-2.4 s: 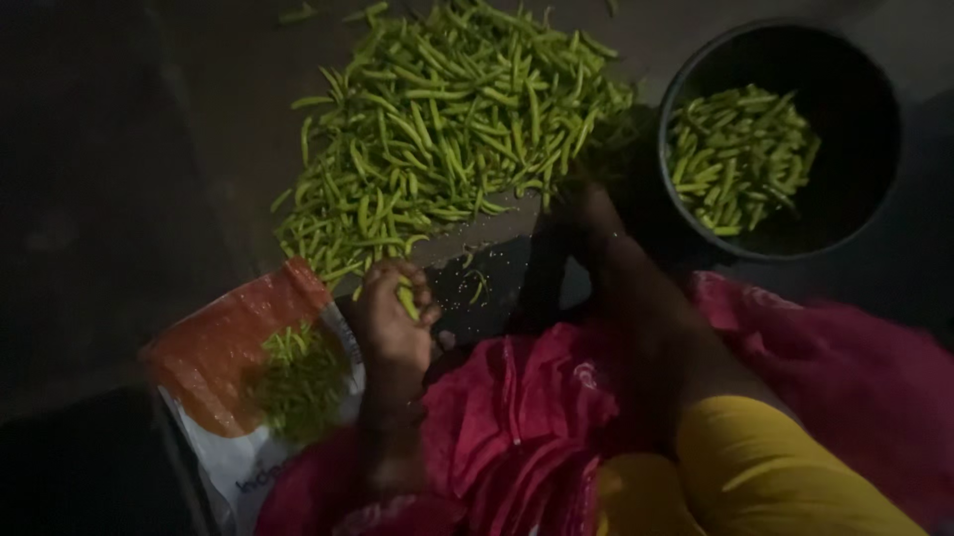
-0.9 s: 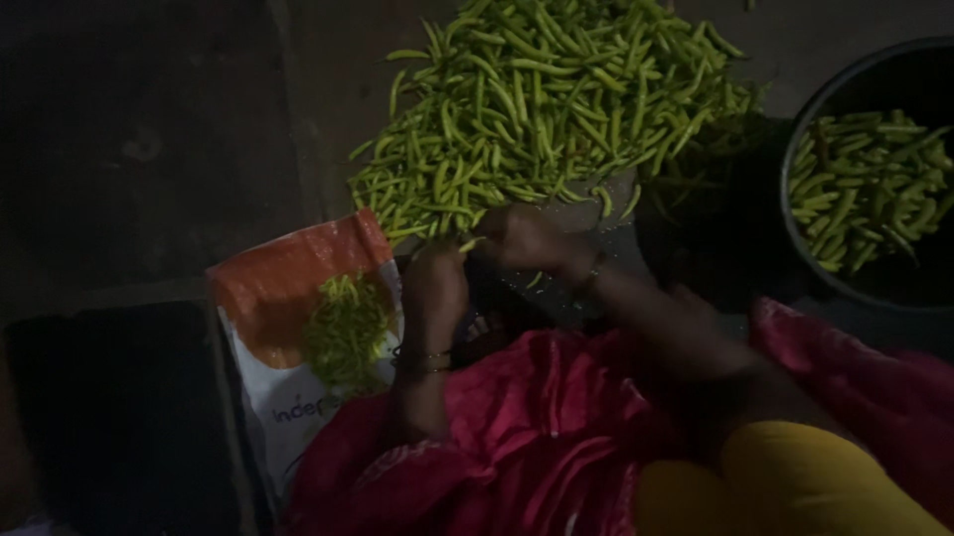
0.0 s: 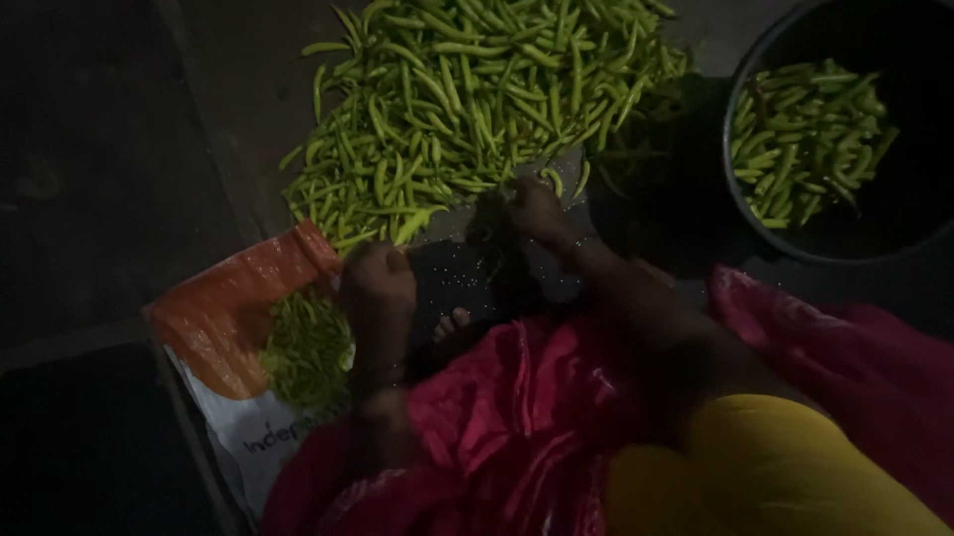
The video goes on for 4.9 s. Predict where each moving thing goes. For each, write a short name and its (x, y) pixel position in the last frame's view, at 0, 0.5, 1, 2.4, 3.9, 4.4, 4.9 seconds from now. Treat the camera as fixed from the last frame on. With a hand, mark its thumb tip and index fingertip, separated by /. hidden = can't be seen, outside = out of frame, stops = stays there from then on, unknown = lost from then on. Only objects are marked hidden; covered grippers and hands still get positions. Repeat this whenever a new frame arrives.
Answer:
left hand: (397, 253)/(397, 259) (412, 263)/(411, 269) (408, 236)/(419, 236) (394, 233)/(402, 238) (442, 239)/(446, 245) (395, 234)/(411, 244) (425, 226)/(434, 226)
right hand: (493, 198)/(497, 177) (485, 226)/(476, 208) (525, 171)/(524, 160) (481, 149)/(478, 157) (443, 215)/(433, 210) (529, 129)/(552, 109) (535, 165)/(523, 153)

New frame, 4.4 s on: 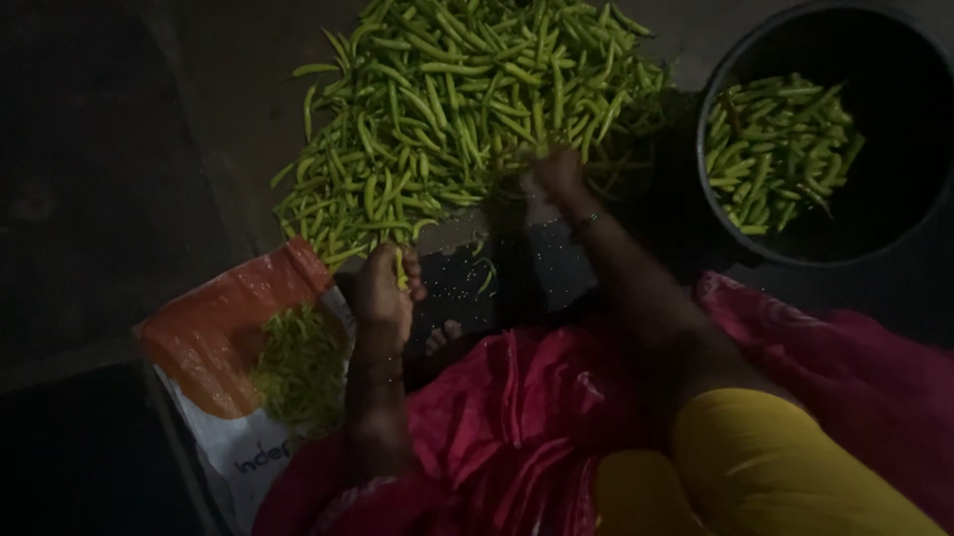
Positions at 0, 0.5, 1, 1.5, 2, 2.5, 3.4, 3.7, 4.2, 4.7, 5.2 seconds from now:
green chili: hidden hidden hidden hidden hidden (487, 237) (424, 247) hidden hidden hidden hidden
left hand: (389, 246)/(404, 256) (418, 238)/(426, 238) (396, 227)/(408, 230) (396, 251)/(402, 247) (362, 251)/(369, 247) (416, 248)/(422, 245) (416, 250)/(420, 262) (371, 254)/(376, 263) (228, 334)/(220, 333) (378, 289)/(369, 264) (403, 306)/(390, 287)
right hand: (517, 143)/(538, 124) (524, 178)/(512, 166) (437, 245)/(436, 246) (424, 253)/(424, 258) (500, 209)/(507, 192) (480, 220)/(485, 228) (421, 249)/(412, 229) (539, 52)/(535, 57) (632, 19)/(640, 19) (551, 201)/(562, 196) (577, 175)/(590, 169)

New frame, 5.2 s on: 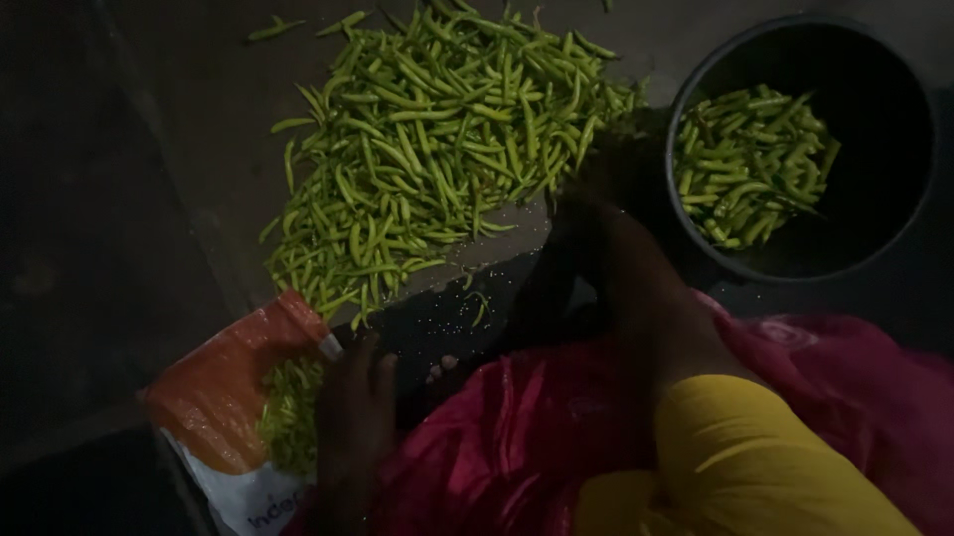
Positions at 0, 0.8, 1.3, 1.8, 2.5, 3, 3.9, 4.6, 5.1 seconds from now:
bunch of green chilies: hidden (519, 164) (417, 246) (454, 274) (450, 302) (460, 303) (501, 294) (451, 296) (478, 302)
green chili: hidden hidden hidden hidden (511, 253) (472, 260) (509, 258) hidden hidden
left hand: (389, 356)/(374, 336) (412, 315)/(388, 283) (407, 221)/(418, 191) (435, 248)/(436, 218) (418, 267)/(420, 238) (458, 260)/(461, 244) (503, 285)/(499, 270) (438, 252)/(430, 233) (484, 269)/(480, 240)
right hand: (557, 194)/(569, 186) (499, 171)/(516, 161) (438, 284)/(402, 214) (511, 241)/(500, 220) (520, 232)/(490, 235) (510, 275)/(503, 289) (509, 252)/(507, 252) (592, 134)/(593, 126) (548, 185)/(553, 154)

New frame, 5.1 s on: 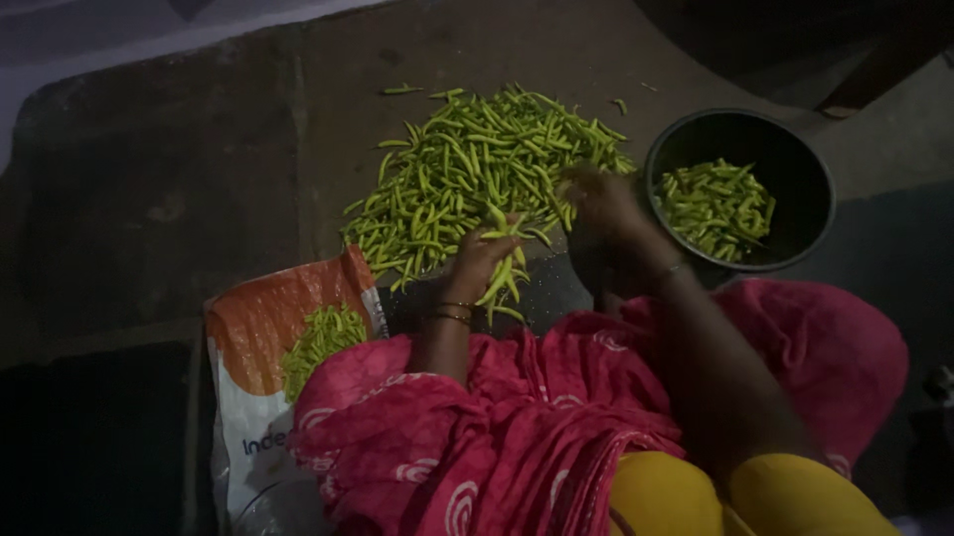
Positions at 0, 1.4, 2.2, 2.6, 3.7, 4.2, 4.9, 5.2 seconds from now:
bunch of green chilies: (504, 268) (512, 282) (516, 286) (494, 255) (506, 273) (490, 273) (503, 285) (498, 280)
left hand: (514, 239)/(516, 222) (505, 235)/(503, 241) (516, 237)/(510, 226) (478, 214)/(472, 206) (510, 232)/(497, 224) (493, 230)/(493, 218) (507, 236)/(509, 244) (494, 233)/(496, 244)
right hand: (570, 193)/(577, 177) (535, 211)/(543, 205) (534, 225)/(537, 216) (558, 217)/(556, 212) (649, 146)/(634, 158) (529, 227)/(521, 224) (527, 216)/(527, 202) (520, 240)/(515, 237)

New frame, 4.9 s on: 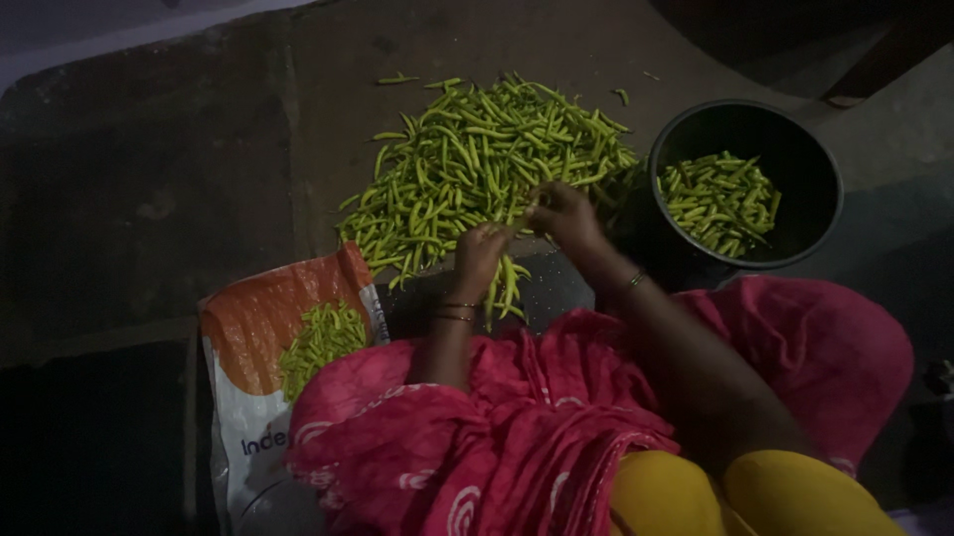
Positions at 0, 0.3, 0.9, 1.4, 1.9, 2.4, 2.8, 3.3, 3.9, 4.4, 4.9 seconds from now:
bunch of green chilies: (504, 280) (499, 275) (501, 281) (492, 276) (493, 271) (503, 266) (496, 259) (492, 267) (503, 283) stops
green chili: hidden hidden hidden hidden hidden hidden hidden (492, 200) (533, 205) (537, 204) (541, 203)
left hand: (507, 231)/(509, 238) (494, 227)/(496, 239) (489, 222)/(496, 225) (487, 227)/(495, 224) (495, 220)/(497, 214) (490, 219)/(492, 217) (483, 217)/(477, 196) (484, 218)/(486, 208) (519, 237)/(527, 238) (514, 234)/(516, 240) (509, 234)/(512, 237)
right hand: (528, 210)/(529, 196) (521, 234)/(516, 232) (514, 259)/(503, 254) (523, 240)/(517, 233) (524, 238)/(517, 232) (573, 196)/(572, 204) (554, 214)/(556, 205) (519, 225)/(516, 230) (525, 217)/(530, 226) (531, 216)/(534, 212) (529, 223)/(530, 223)

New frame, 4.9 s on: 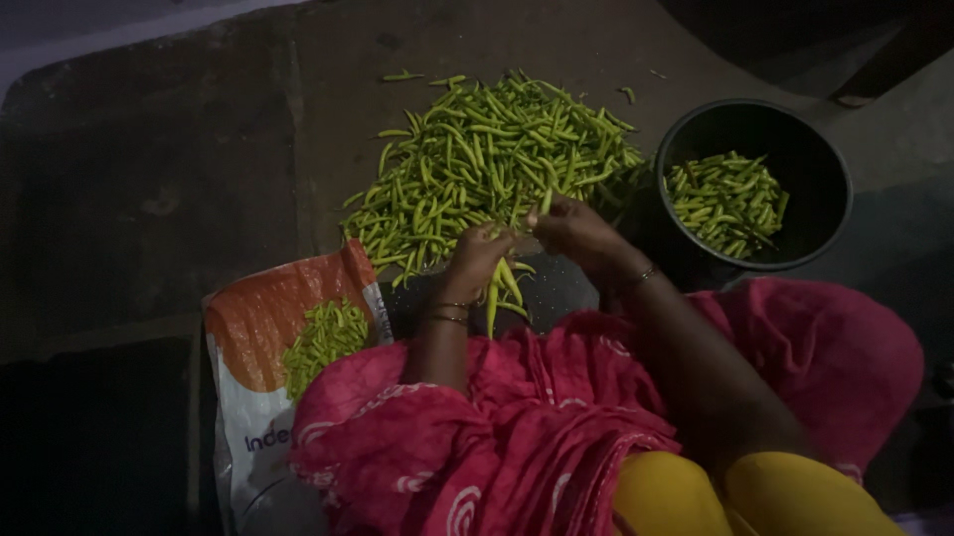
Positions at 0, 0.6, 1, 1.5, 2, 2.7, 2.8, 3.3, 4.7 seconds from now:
bunch of green chilies: (504, 281) (499, 265) (492, 255) (503, 261) (503, 279) (507, 277) (503, 276) (499, 264) (502, 276)
green chili: hidden hidden hidden hidden (535, 215) (551, 201) hidden hidden hidden
left hand: (513, 234)/(517, 236) (483, 210)/(496, 219) (470, 213)/(497, 217) (497, 218)/(511, 228) (515, 238)/(522, 246) (512, 236)/(508, 243) (507, 233)/(505, 238) (493, 221)/(502, 218) (500, 228)/(505, 236)
right hand: (533, 223)/(534, 223) (541, 236)/(546, 234) (504, 257)/(513, 253) (508, 253)/(513, 243) (541, 202)/(539, 198) (550, 205)/(556, 195) (567, 193)/(574, 186) (658, 158)/(677, 125) (518, 256)/(503, 242)

